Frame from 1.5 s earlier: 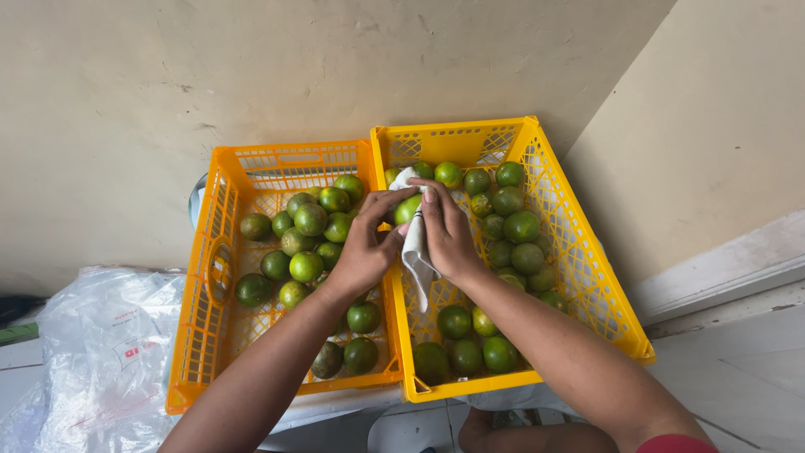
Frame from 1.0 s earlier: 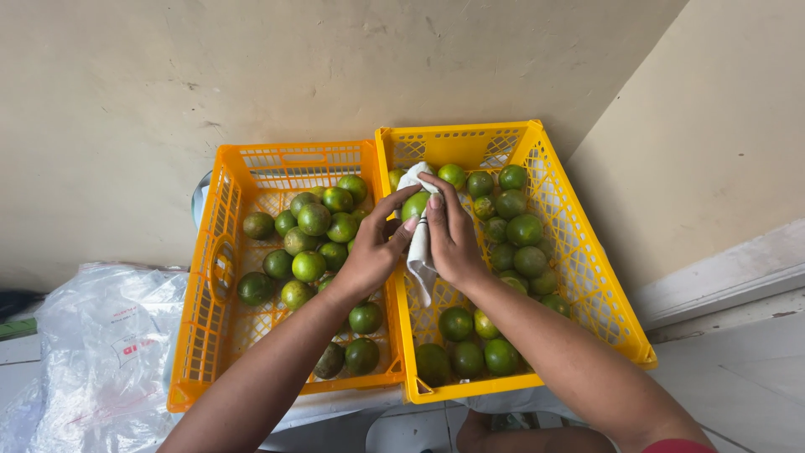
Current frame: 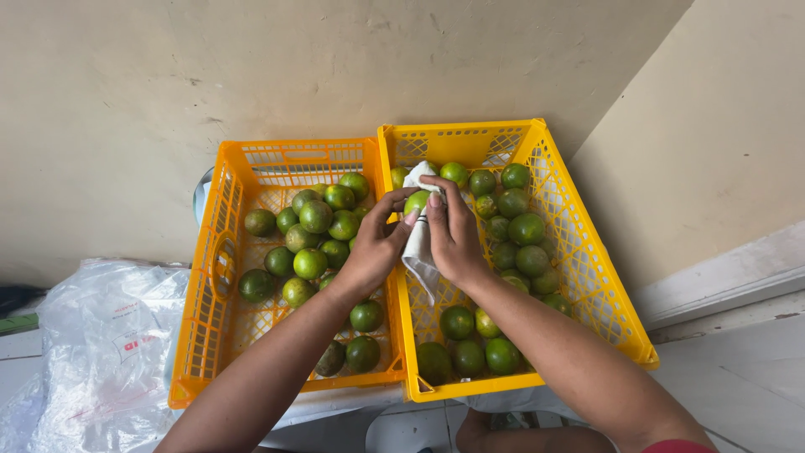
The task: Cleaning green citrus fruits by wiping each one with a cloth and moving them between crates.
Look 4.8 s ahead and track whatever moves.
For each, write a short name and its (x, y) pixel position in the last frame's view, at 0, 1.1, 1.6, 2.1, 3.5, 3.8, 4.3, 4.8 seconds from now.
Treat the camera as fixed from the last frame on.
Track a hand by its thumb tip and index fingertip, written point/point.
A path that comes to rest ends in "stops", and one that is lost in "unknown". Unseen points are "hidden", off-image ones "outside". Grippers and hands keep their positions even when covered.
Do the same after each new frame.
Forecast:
left hand: (410, 211)/(415, 191) (416, 211)/(421, 190) (416, 208)/(422, 190) (415, 215)/(423, 185) (398, 197)/(408, 191) stops
right hand: (434, 197)/(421, 176) (437, 197)/(420, 176) (445, 194)/(429, 170) (438, 190)/(422, 170) (416, 204)/(409, 171) (430, 198)/(419, 169) (422, 199)/(419, 164) (420, 205)/(414, 171)

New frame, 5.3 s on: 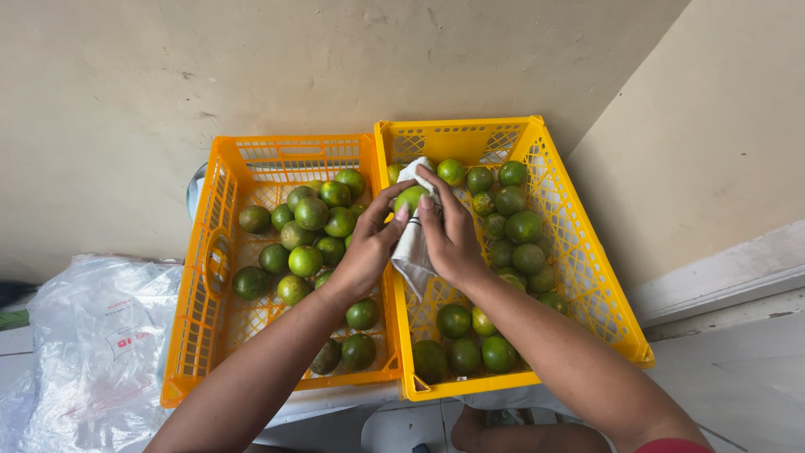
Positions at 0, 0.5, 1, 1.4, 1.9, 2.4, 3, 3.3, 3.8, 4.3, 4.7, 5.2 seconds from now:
white printed cloth: (411, 240) (415, 242) (416, 241) (409, 242) (414, 225) (411, 225) (424, 215) (421, 226) (422, 217) (428, 226) (420, 220) (416, 222)
left hand: (400, 204)/(410, 181) (407, 214)/(415, 182) (406, 211)/(415, 182) (396, 196)/(406, 189) (385, 192)/(403, 192) (377, 190)/(402, 187) (377, 197)/(395, 185) (399, 201)/(415, 201) (414, 210)/(416, 191) (410, 212)/(410, 184) (401, 208)/(403, 178) (393, 205)/(391, 180)
right hand: (427, 199)/(419, 163) (425, 198)/(418, 165) (430, 196)/(419, 165) (413, 208)/(401, 172) (403, 209)/(400, 169) (397, 217)/(392, 176) (415, 201)/(417, 179) (428, 192)/(406, 176) (428, 193)/(414, 173) (440, 187)/(423, 206) (431, 194)/(419, 172) (422, 194)/(414, 168)

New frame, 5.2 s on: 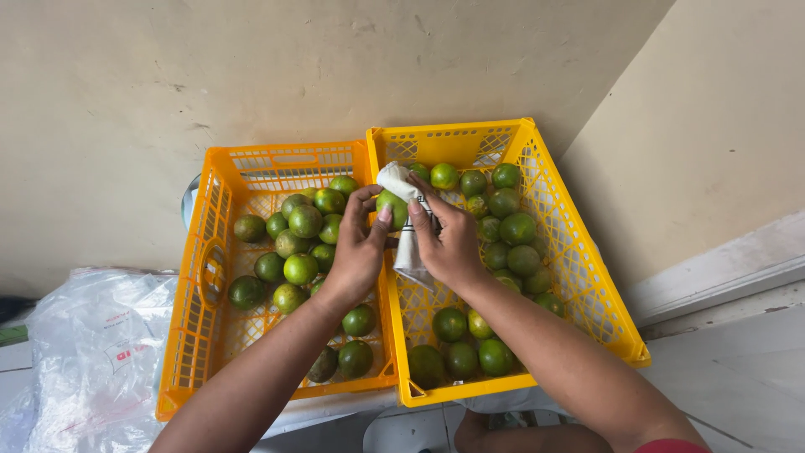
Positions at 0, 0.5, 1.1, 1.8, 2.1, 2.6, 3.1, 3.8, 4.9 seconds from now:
white printed cloth: (407, 226) (402, 216) (407, 222) (407, 218) (412, 229) (410, 232) (410, 230) (407, 230) (454, 175)
green citrus fruit: (391, 208) (378, 199) (389, 202) (392, 209) (392, 205) (391, 203) (392, 202) (383, 198) (355, 215)
left hand: (385, 210)/(383, 185) (363, 197)/(367, 176) (379, 203)/(379, 180) (378, 201)/(387, 187) (374, 199)/(388, 184) (387, 205)/(391, 183) (379, 204)/(386, 185) (372, 202)/(373, 180) (368, 229)/(363, 210)
right hand: (413, 198)/(405, 172) (402, 206)/(396, 177) (415, 198)/(401, 176) (407, 207)/(398, 179) (423, 199)/(406, 195) (424, 200)/(407, 191) (422, 199)/(405, 181) (414, 203)/(404, 182) (467, 170)/(472, 153)

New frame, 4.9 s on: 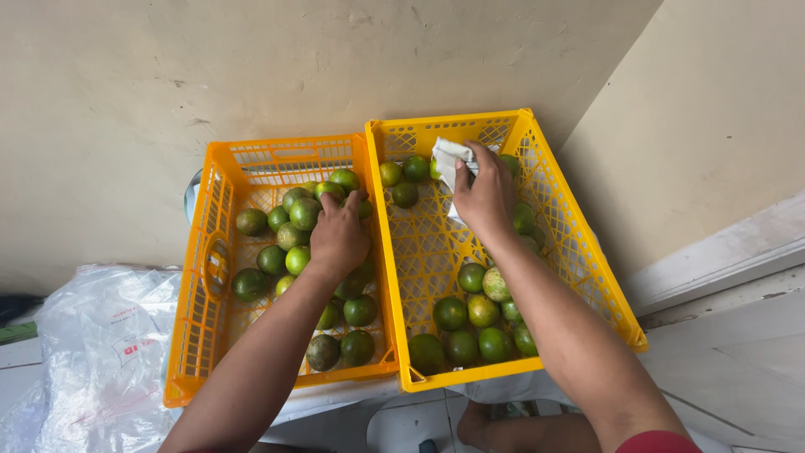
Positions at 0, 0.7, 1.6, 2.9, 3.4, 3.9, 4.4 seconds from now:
white printed cloth: (450, 166) (432, 241) (419, 254) (432, 224) (445, 220) (452, 215) (445, 238)
green citrus fruit: (450, 313) (449, 311) (438, 282) (403, 202) (404, 202) (407, 206) (412, 210)
left hand: (366, 221)/(361, 202) (370, 218)/(355, 196) (345, 223)/(332, 225) (424, 223)/(402, 175) (419, 221)/(395, 184) (424, 225)/(401, 188) (426, 232)/(406, 194)
right hand: (463, 161)/(467, 144) (445, 317)/(442, 279) (432, 287)/(451, 275) (427, 171)/(428, 209) (437, 191)/(444, 180) (440, 162)/(446, 175) (442, 165)/(453, 205)

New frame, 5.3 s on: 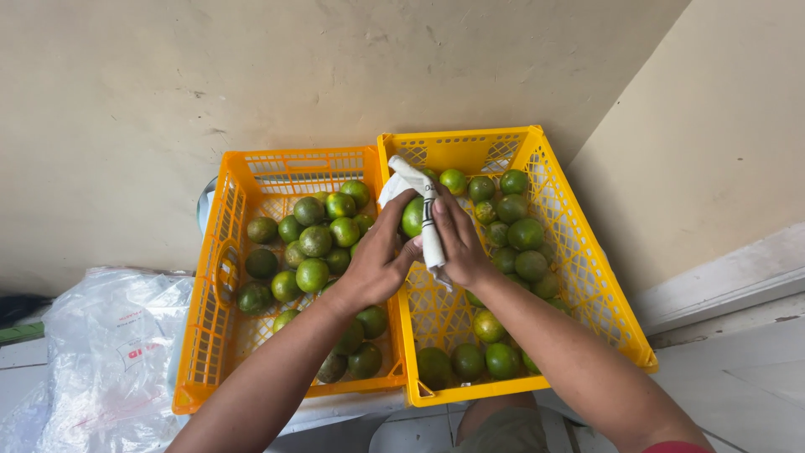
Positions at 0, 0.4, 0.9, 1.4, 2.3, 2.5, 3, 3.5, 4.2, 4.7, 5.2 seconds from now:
white printed cloth: (430, 224) (413, 220) (409, 224) (409, 220) (418, 227) (416, 230) (426, 235) (416, 230) (419, 217) (418, 219) (417, 223)
green citrus fruit: (416, 216) (404, 205) (400, 210) (399, 207) (411, 198) (408, 201) (415, 210) (403, 201) stops
left hand: (423, 236)/(418, 186) (396, 212)/(404, 188) (383, 206)/(401, 193) (383, 207)/(395, 197) (404, 215)/(408, 191) (403, 213)/(404, 189) (405, 219)/(410, 189) (396, 206)/(403, 179) (396, 209)/(402, 186) (393, 208)/(401, 188) (389, 207)/(400, 187)
right hand: (442, 202)/(424, 175) (420, 209)/(411, 171) (408, 214)/(397, 180) (408, 213)/(404, 175) (434, 202)/(426, 162) (425, 207)/(420, 167) (440, 199)/(417, 176) (428, 205)/(416, 167) (421, 209)/(417, 168) (417, 209)/(414, 169) (422, 208)/(420, 167)

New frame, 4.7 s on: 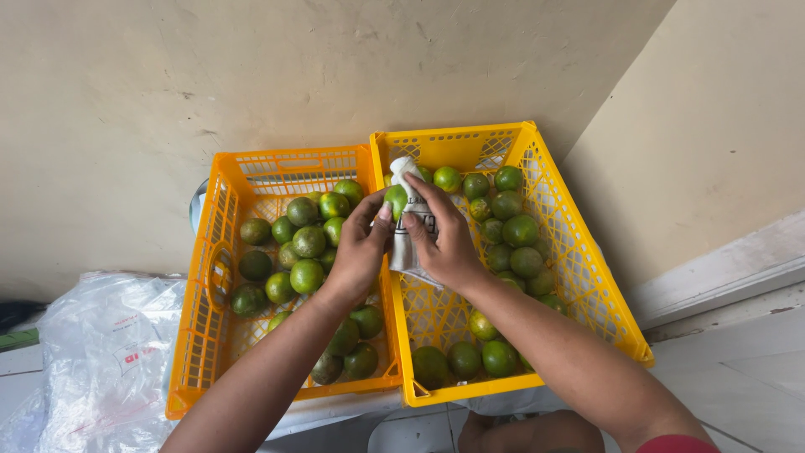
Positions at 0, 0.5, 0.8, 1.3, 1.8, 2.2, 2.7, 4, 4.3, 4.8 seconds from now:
white printed cloth: (410, 219) (409, 223) (421, 235) (419, 235) (420, 235) (414, 213) (415, 212) (413, 230) (415, 214) (413, 215)
left hand: (386, 208)/(394, 187) (381, 207)/(392, 186) (405, 219)/(416, 191) (405, 219)/(416, 193) (406, 221)/(413, 187) (393, 209)/(404, 192) (392, 209)/(395, 188) (399, 215)/(399, 183) (395, 212)/(395, 187) (393, 209)/(400, 189)
right hand: (409, 209)/(405, 168) (414, 207)/(412, 166) (435, 196)/(411, 171) (430, 198)/(408, 172) (437, 195)/(414, 168) (407, 212)/(407, 172) (407, 213)/(407, 169) (419, 206)/(405, 168) (409, 208)/(408, 167) (407, 212)/(405, 175)

